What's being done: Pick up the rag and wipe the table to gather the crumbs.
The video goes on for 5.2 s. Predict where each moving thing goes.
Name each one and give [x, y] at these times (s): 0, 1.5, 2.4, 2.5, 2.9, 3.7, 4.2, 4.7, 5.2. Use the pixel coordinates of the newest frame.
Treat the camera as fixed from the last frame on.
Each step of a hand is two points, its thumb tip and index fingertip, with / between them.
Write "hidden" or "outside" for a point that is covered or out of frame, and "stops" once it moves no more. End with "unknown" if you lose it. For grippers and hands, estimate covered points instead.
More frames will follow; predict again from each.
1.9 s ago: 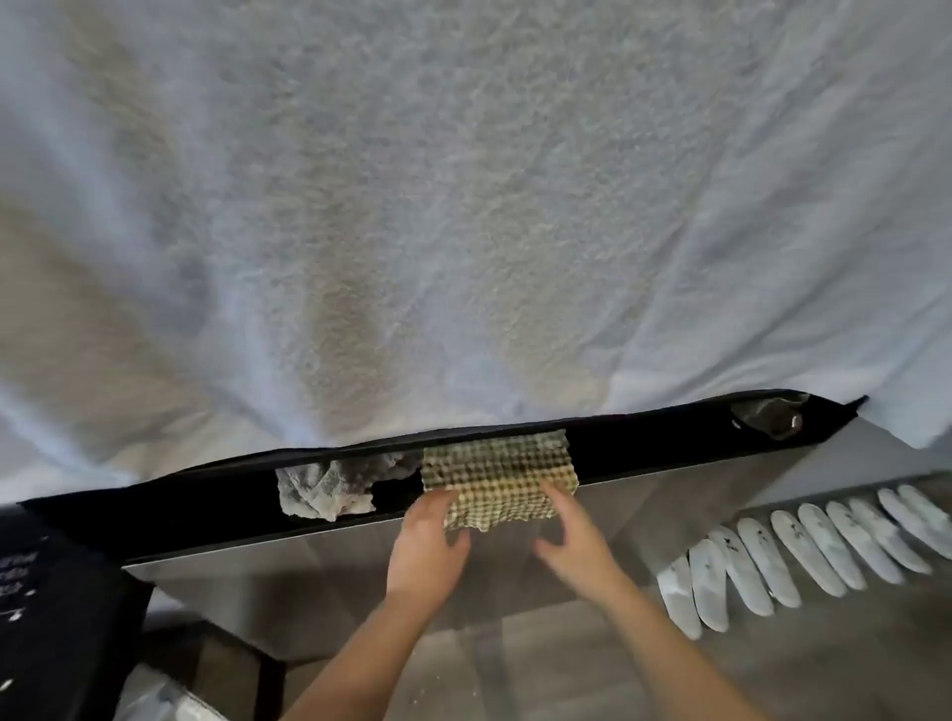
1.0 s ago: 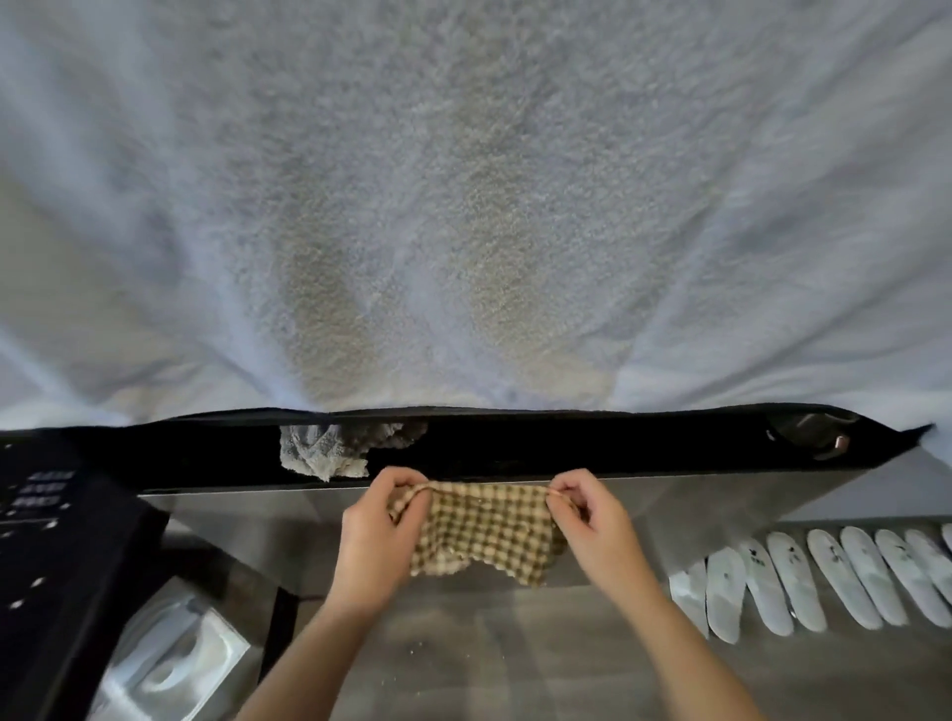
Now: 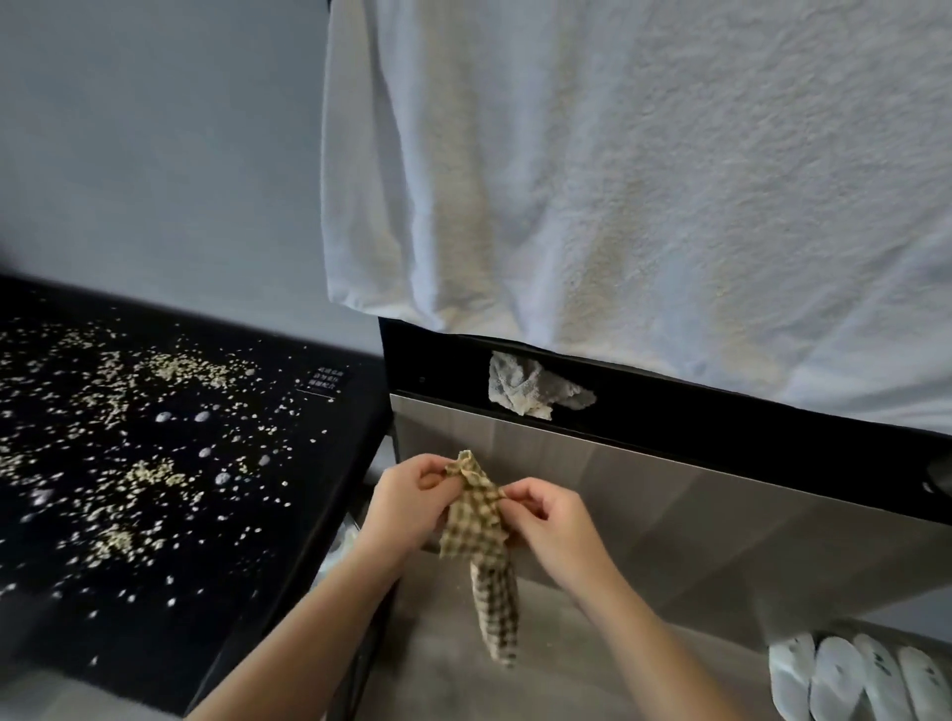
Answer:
yellow checkered rag: [479, 538] [328, 500] [268, 515] [259, 510] [179, 513] [155, 520] [287, 430] [369, 371] [347, 386]
left hand: [465, 481]/[465, 473] [305, 460]/[322, 461] [247, 494]/[251, 483] [235, 474]/[243, 472] [163, 433]/[198, 472] [164, 486]/[154, 489] [269, 406]/[278, 402] [297, 409]/[314, 386] [283, 412]/[307, 392]
right hand: [497, 504]/[487, 506] [310, 511]/[342, 507] [335, 467]/[319, 478] [318, 465]/[293, 483] [179, 502]/[189, 481] [185, 503]/[197, 501] [300, 427]/[301, 419] [356, 380]/[368, 356] [326, 401]/[338, 382]

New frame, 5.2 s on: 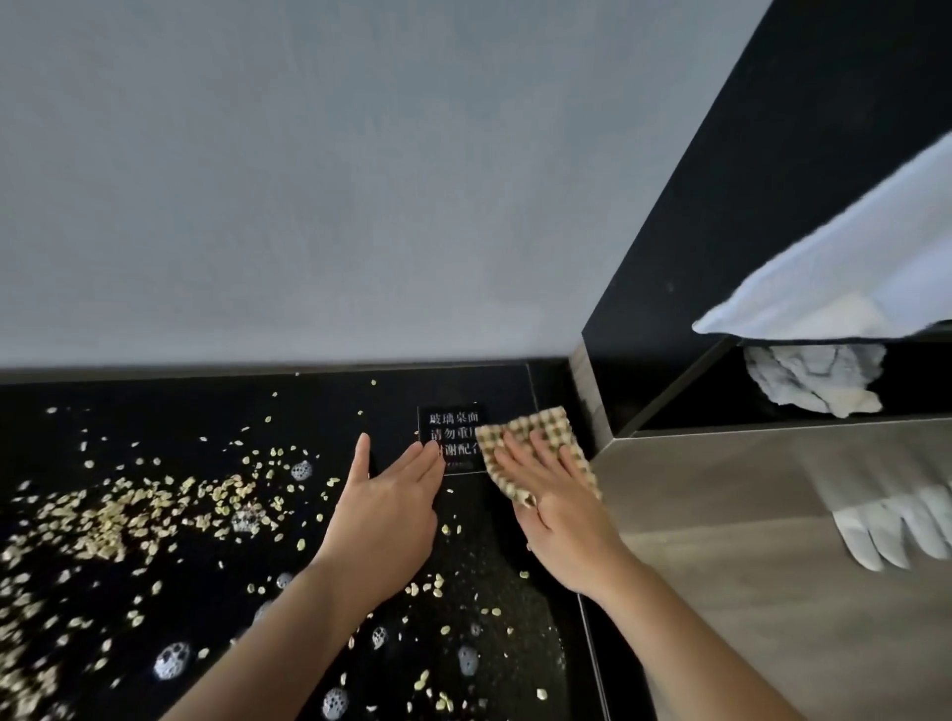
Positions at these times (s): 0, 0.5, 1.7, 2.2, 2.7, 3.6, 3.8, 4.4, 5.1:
yellow checkered rag: [535, 452] [561, 412] [475, 413] [332, 394] [414, 389] [372, 441] [388, 493] [295, 396] [342, 386]
left hand: [413, 532]/[431, 474] [421, 499]/[444, 449] [423, 421]/[449, 424] [342, 380]/[333, 364] [400, 419]/[448, 367] [346, 469]/[397, 419] [337, 508]/[396, 467] [311, 428]/[338, 379] [318, 381]/[349, 358]
right hand: [510, 494]/[495, 442] [563, 409]/[530, 397] [498, 400]/[476, 378] [513, 398]/[502, 368] [512, 412]/[500, 385] [509, 416]/[503, 387] [504, 422]/[501, 387] [501, 430]/[500, 392] [507, 426]/[501, 396]

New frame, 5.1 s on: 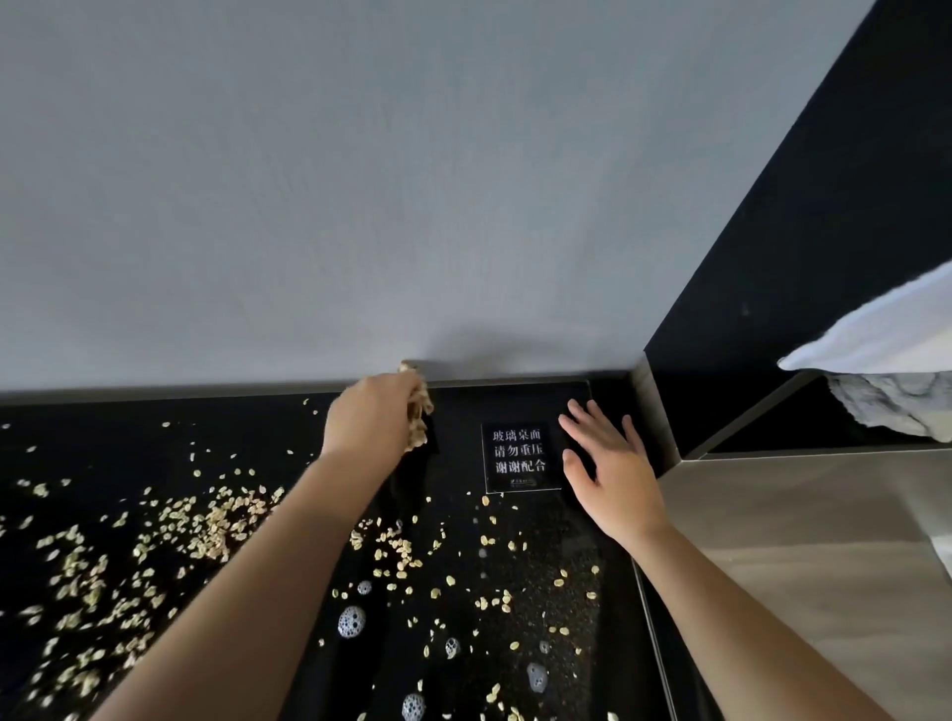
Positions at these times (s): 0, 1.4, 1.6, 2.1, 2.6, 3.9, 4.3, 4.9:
yellow checkered rag: [412, 406] [511, 464] [527, 536] [563, 514] [587, 431] [476, 614] [643, 594] [624, 634]
pale oat crumbs: [208, 550] [208, 550] [233, 558] [243, 574] [243, 574] [238, 638] [207, 659] [207, 659]
left hand: [390, 401]/[418, 379] [498, 483]/[555, 469] [495, 548]/[559, 556] [570, 510]/[576, 469] [482, 510]/[488, 450] outside/[406, 580] outside/[387, 611] outside/[407, 636]
right hand: [570, 446]/[563, 414] [603, 468]/[585, 427] [603, 478]/[583, 435] [580, 508]/[567, 456] [589, 459]/[568, 430] [488, 654]/[452, 602] [619, 642]/[620, 576] [652, 702]/[638, 614]

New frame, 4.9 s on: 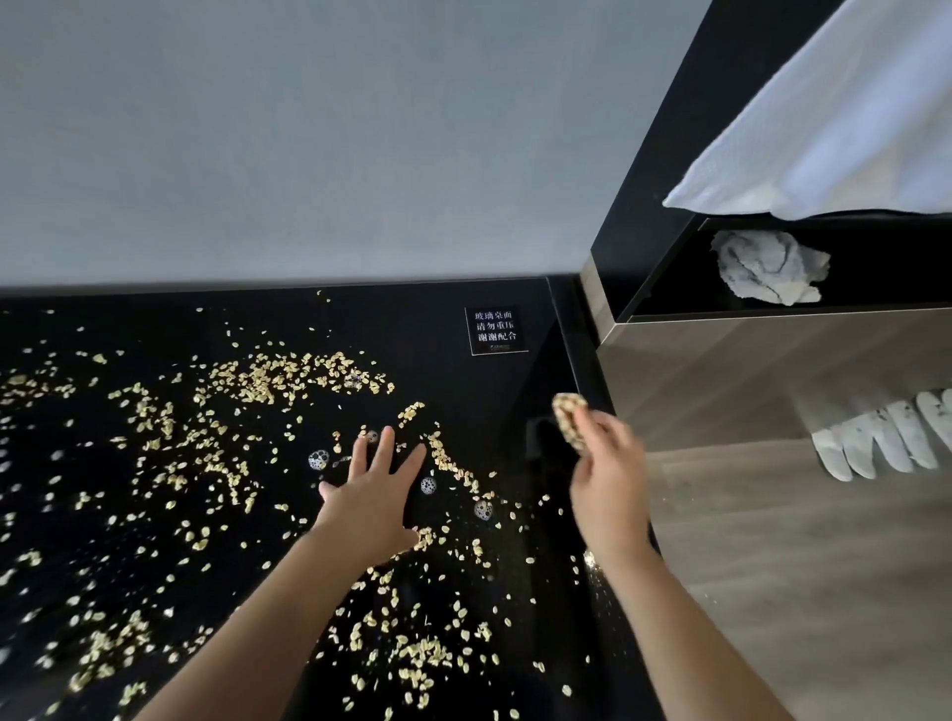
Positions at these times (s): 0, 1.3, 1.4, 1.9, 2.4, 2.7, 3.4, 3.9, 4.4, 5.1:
yellow checkered rag: [573, 424] [468, 512] [527, 498] [531, 544] [642, 542] [648, 607] [679, 603] [611, 701] [592, 674] [574, 616]
pale oat crumbs: [275, 453] [268, 461] [257, 474] stops
left hand: [415, 534]/[421, 439] [424, 623]/[418, 492] [426, 626]/[414, 501] [426, 661]/[413, 524] [447, 717]/[431, 566] outside/[438, 595] outside/[419, 627] outside/[408, 642] outside/[366, 634] [374, 717]/[335, 598]
right hand: [590, 463]/[582, 408] [498, 528]/[476, 489] [554, 525]/[534, 478] [540, 597]/[526, 537] [683, 580]/[649, 535] [690, 655]/[656, 615] [699, 650]/[681, 601] outside/[588, 719] [582, 716]/[589, 654] [561, 647]/[572, 592]

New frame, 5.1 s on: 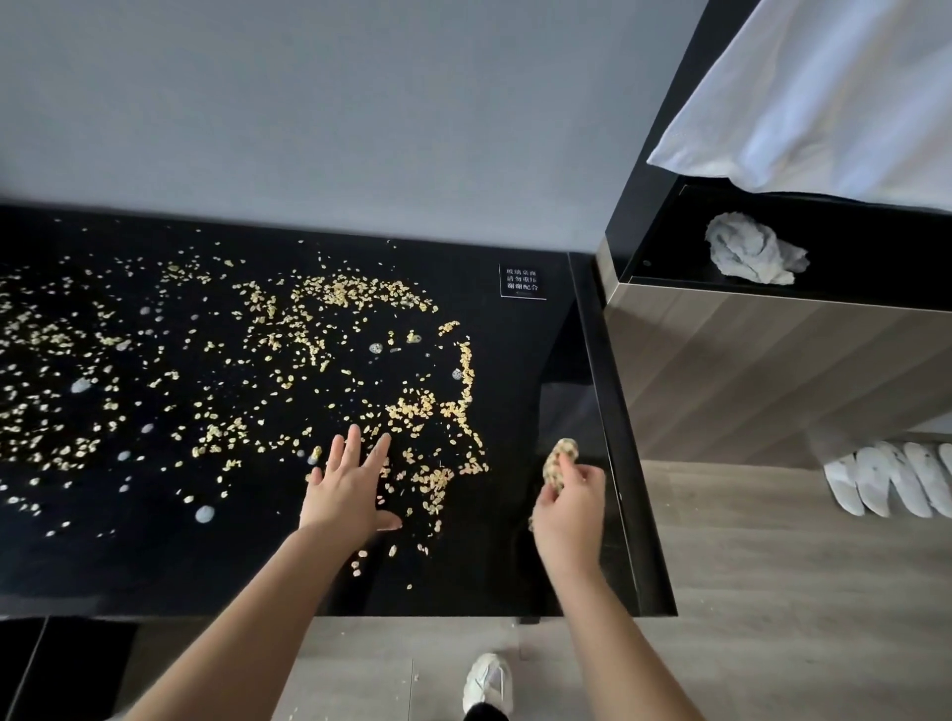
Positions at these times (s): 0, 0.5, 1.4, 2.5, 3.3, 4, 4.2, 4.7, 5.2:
yellow checkered rag: [559, 467] [477, 427] [499, 342] [460, 308] [435, 260] [379, 289] [384, 333] [399, 306] [468, 325]
left hand: [398, 516]/[381, 426] [402, 485]/[390, 400] [398, 399]/[373, 339] [394, 371]/[382, 307] [379, 334]/[353, 278] [372, 335]/[338, 273] [371, 344]/[342, 281] [369, 374]/[348, 306] [371, 408]/[348, 337]
right hand: [547, 486]/[560, 452] [481, 439]/[478, 403] [501, 358]/[500, 323] [480, 314]/[465, 298] [450, 269]/[439, 252] [400, 279]/[377, 283] [406, 323]/[377, 324] [424, 309]/[404, 299] [487, 344]/[473, 321]

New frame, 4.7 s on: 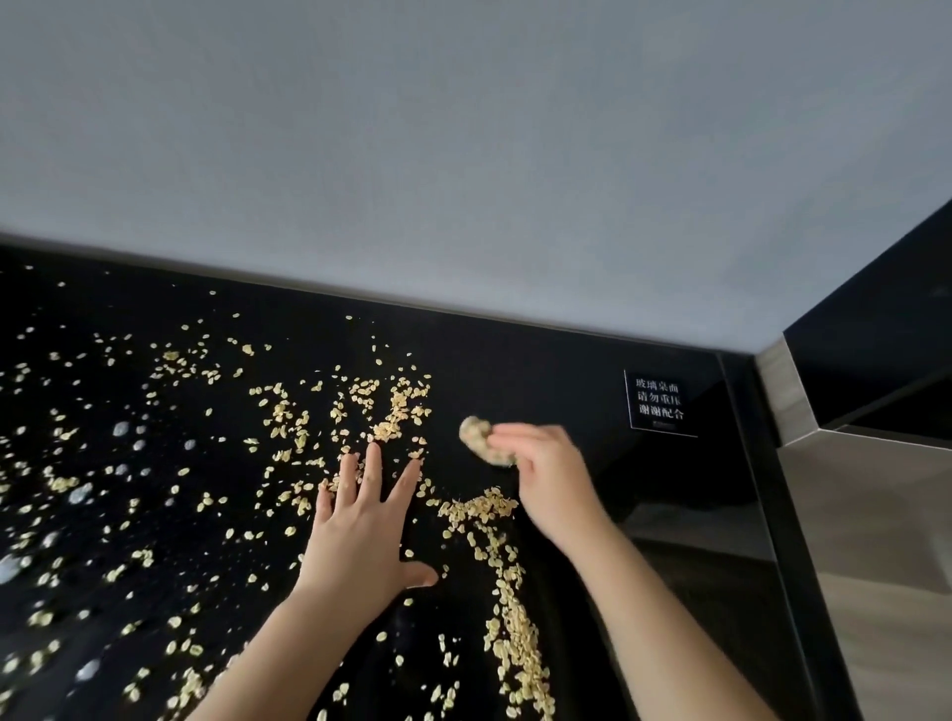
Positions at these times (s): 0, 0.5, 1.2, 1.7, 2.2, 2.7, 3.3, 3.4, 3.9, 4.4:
yellow checkered rag: [485, 442] [589, 485] [623, 585] [491, 597] [480, 683] [703, 645] outside outside outside outside
pale oat crumbs: [364, 461] [364, 461] [364, 461] [350, 491] [341, 516] [324, 540] stops
left hand: [438, 563]/[413, 444] [442, 640]/[412, 508] [427, 717]/[415, 554] [425, 719]/[406, 559] outside/[393, 631] outside/[376, 680] outside outside outside/[370, 718] outside
right hand: [522, 450]/[493, 430] [620, 526]/[597, 478] [632, 652]/[622, 588] [528, 640]/[510, 581] outside/[483, 667] [712, 705]/[696, 635] outside outside outside outside

